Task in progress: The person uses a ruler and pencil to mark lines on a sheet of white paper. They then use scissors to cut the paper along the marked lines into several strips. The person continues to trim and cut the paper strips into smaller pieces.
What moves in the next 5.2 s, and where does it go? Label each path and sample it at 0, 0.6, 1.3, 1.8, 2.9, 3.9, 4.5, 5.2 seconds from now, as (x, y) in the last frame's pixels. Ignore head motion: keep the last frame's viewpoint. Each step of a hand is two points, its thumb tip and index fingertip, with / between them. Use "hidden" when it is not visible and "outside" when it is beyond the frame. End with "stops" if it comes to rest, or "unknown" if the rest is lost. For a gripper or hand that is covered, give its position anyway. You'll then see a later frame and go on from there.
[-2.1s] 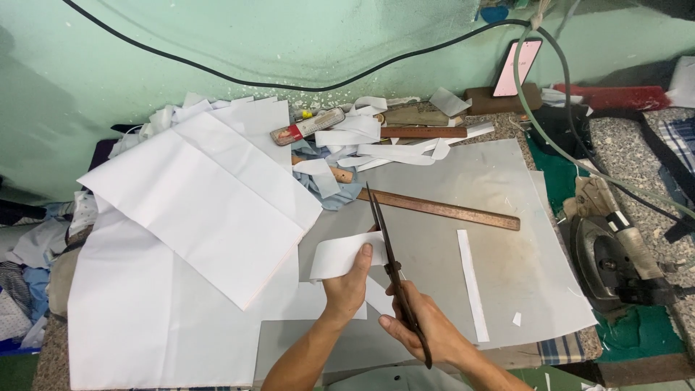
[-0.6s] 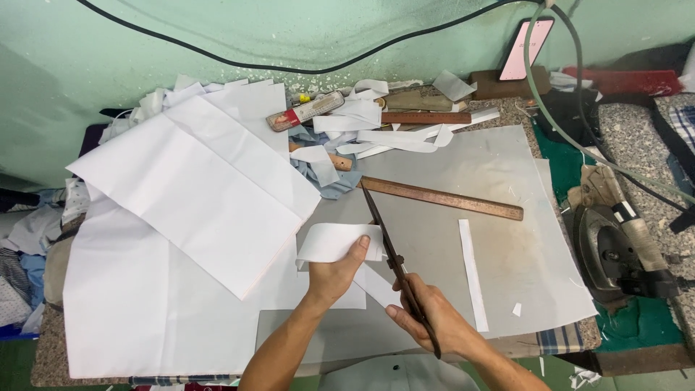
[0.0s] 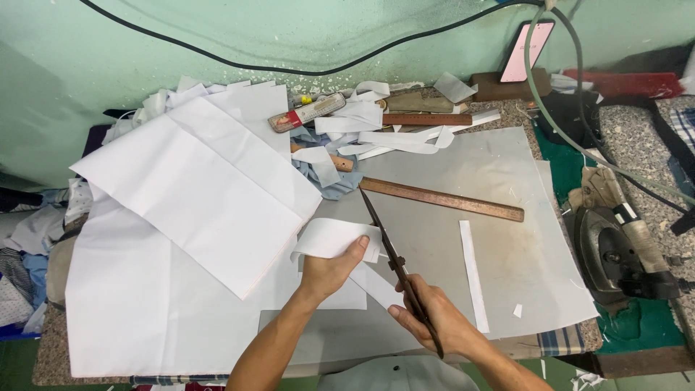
large dark tailor scissors: (395, 264) (395, 264) (396, 266) (395, 267) (396, 268) (443, 214) (422, 232) (391, 268)
wide white paper strip: (333, 238) (332, 231) (328, 224) (328, 221) (332, 218) (396, 267) (382, 267) (367, 241)
left hand: (365, 239)/(363, 238) (364, 239)/(359, 237) (361, 238)/(352, 241) (359, 238)/(347, 241) (356, 238)/(351, 224) (392, 309)/(386, 307) (378, 247)/(382, 253) (356, 215)/(355, 240)
right hand: (392, 308)/(398, 298) (394, 308)/(399, 299) (395, 307)/(400, 298) (396, 308)/(401, 299) (399, 308)/(405, 301) (413, 265)/(427, 254) (401, 283)/(404, 253) (388, 317)/(396, 312)

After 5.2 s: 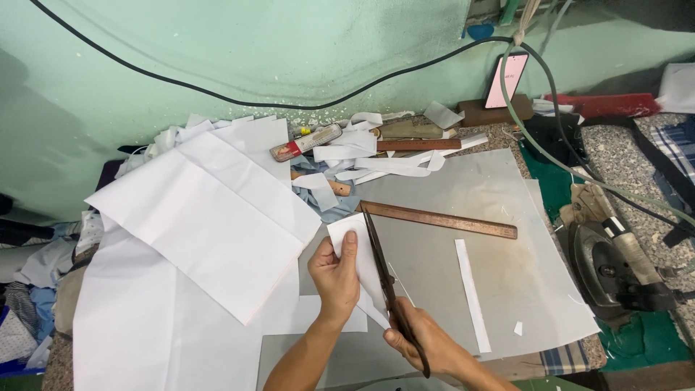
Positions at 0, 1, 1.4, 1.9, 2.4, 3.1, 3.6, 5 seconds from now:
left hand: (351, 234)/(350, 258) (350, 235)/(355, 252) (350, 236)/(356, 250) (351, 232)/(360, 228) (359, 247)/(351, 274) (361, 249)/(351, 276) (361, 248)/(345, 276) (365, 252)/(344, 280)
right hand: (384, 333)/(394, 329) (383, 323)/(392, 322) (384, 323)/(391, 320) (381, 323)/(393, 323) (375, 335)/(374, 305) (374, 325)/(380, 311) (378, 323)/(383, 311) (379, 324)/(385, 309)

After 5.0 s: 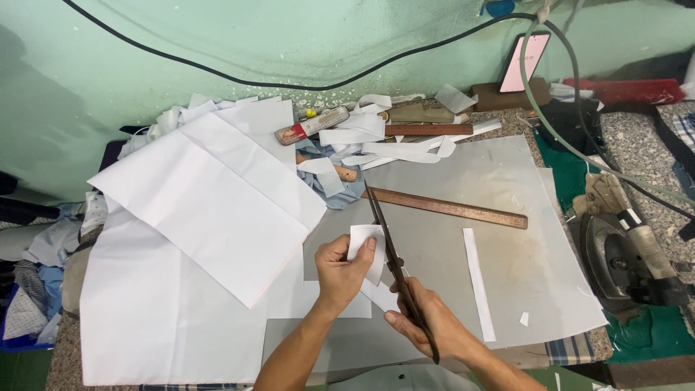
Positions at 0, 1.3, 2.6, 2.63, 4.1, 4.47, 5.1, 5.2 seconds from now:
large dark tailor scissors: (394, 265) (396, 267) (395, 271) (395, 271) (392, 274) (392, 273) (475, 247) (475, 249)
wide white paper strip: (367, 248) (362, 249) (350, 250) (350, 250) (341, 250) (341, 248) (379, 196) (379, 196)
left hand: (372, 240)/(350, 268) (369, 240)/(341, 260) (364, 242)/(324, 245) (364, 241)/(326, 248) (361, 244)/(328, 250) (359, 243)/(327, 249) (367, 209)/(362, 204) (391, 276)/(391, 262)
right hand: (386, 313)/(391, 298) (391, 313)/(397, 301) (394, 313)/(400, 305) (394, 313)/(400, 305) (395, 315)/(401, 309) (395, 314)/(407, 312) (458, 284)/(468, 285) (458, 285)/(466, 285)

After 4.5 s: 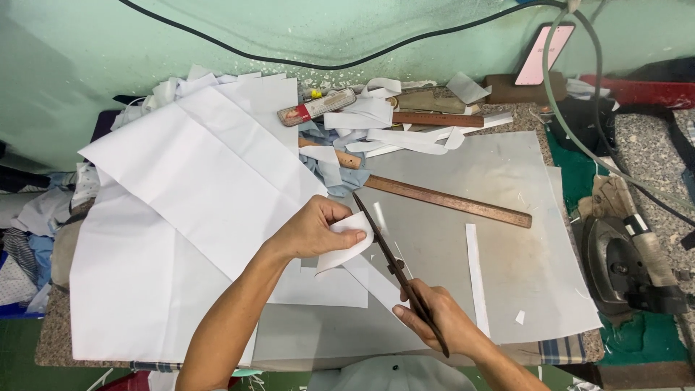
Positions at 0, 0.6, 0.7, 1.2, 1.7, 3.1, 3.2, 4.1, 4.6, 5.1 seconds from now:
large dark tailor scissors: (395, 267) (480, 245) (479, 246) (472, 241) (485, 207) (394, 271) stops
wide white paper strip: (346, 241) (383, 186) stops
wide white paper strip: (374, 281) (374, 281) (374, 281) (383, 255) (382, 252) (341, 218) stops
left hand: (364, 235)/(331, 240) (370, 198)/(365, 193) (390, 267)/(391, 253) (397, 247)/(382, 259) (391, 245)/(389, 257) (361, 209)/(361, 195) (361, 209)/(359, 194) (356, 212)/(345, 195) (357, 212)/(343, 198) (359, 211)/(351, 198)
right hand: (396, 309)/(408, 308) (460, 281)/(469, 282) (459, 281)/(468, 282) (446, 280)/(458, 272) (430, 251)/(450, 234) (390, 319)/(386, 304) (390, 320)/(387, 307) (384, 321)/(381, 284) (383, 314)/(387, 300) (384, 313)/(387, 298)

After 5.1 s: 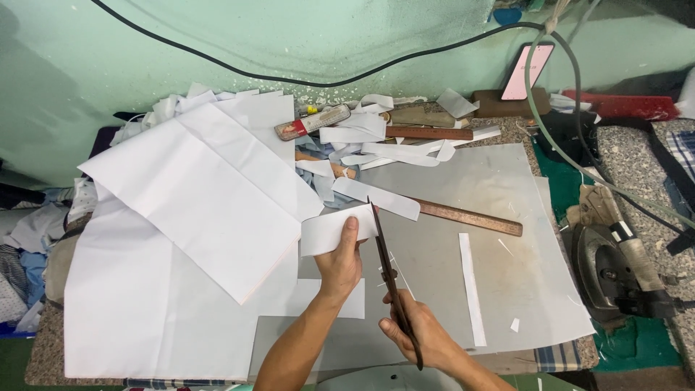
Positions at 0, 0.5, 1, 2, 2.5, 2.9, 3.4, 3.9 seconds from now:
wide white paper strip: (336, 229) (335, 230) (335, 231) (348, 242) stops
left hand: (354, 220)/(346, 208) (353, 221)/(346, 208) (353, 221)/(347, 210) (368, 234)/(371, 220) (367, 239)/(364, 227) (369, 240)/(365, 226) (370, 239)/(373, 224) (370, 237)/(371, 227)
right hand: (380, 321)/(383, 306) (379, 322)/(382, 307) (380, 322)/(383, 307) (381, 319)/(379, 283) (381, 315)/(386, 297) (382, 316)/(386, 297) stops

